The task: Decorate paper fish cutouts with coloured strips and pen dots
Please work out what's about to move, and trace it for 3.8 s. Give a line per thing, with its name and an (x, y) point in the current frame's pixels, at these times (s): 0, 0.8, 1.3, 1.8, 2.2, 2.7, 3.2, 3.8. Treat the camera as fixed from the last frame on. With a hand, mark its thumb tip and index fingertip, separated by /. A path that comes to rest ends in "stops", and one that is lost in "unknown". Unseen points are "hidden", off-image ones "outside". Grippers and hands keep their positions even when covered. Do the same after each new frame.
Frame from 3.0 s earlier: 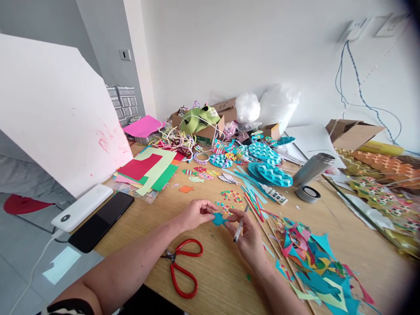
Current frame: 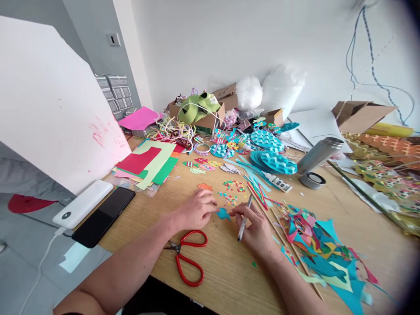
blue paper fish cutout: (223, 214) (227, 210) (226, 211) (224, 215) (222, 216) (226, 225) (226, 230) (227, 232)
grey and white pen: (245, 218) (257, 209) (249, 210) (247, 213) (238, 216) (240, 216) (235, 211) (231, 210)
left hand: (209, 212)/(220, 213) (221, 221)/(228, 217) (220, 221)/(226, 218) (217, 222)/(220, 226) (215, 221)/(214, 227) (218, 234)/(219, 236) (219, 237)/(218, 238) (219, 237)/(216, 239)
right hand: (236, 215)/(231, 214) (247, 201)/(240, 204) (234, 203)/(238, 208) (236, 202)/(230, 202) (230, 206)/(224, 207) (232, 206)/(225, 205) (230, 203)/(224, 200) (229, 205)/(221, 199)

